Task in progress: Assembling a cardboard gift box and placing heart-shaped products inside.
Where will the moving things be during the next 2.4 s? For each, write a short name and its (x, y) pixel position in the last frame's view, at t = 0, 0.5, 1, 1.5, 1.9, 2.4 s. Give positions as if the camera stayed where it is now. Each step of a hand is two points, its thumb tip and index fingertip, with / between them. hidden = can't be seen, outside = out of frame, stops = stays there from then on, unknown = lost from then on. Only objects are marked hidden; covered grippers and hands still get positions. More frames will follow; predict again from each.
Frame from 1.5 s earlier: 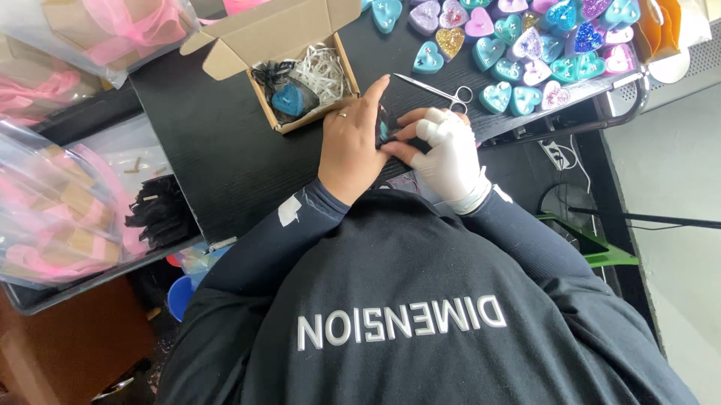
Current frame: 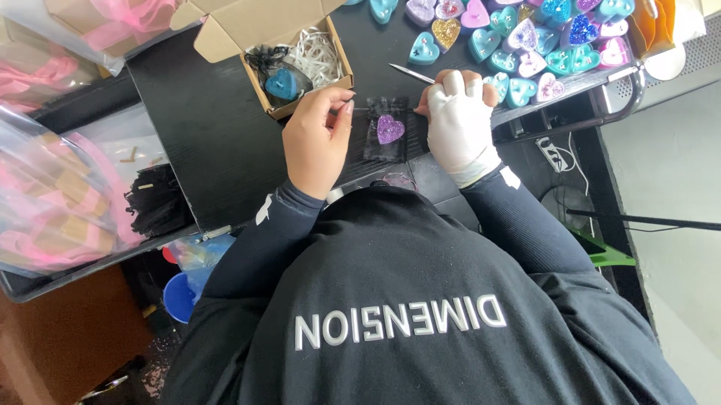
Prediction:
black mesh pouch with purple heart: (389, 128) (386, 128) (383, 127) (375, 92) (314, 74) (319, 87)
left hand: (350, 105)/(348, 95) (330, 114)/(321, 121) (279, 103)/(265, 98) (294, 111)/(280, 102) (297, 120)/(290, 120) (300, 121)/(294, 119)
right hand: (423, 108)/(427, 110) (448, 98)/(448, 92) (378, 114)/(393, 95) (379, 61)/(383, 49) (308, 41)/(311, 28) (310, 75)/(316, 49)

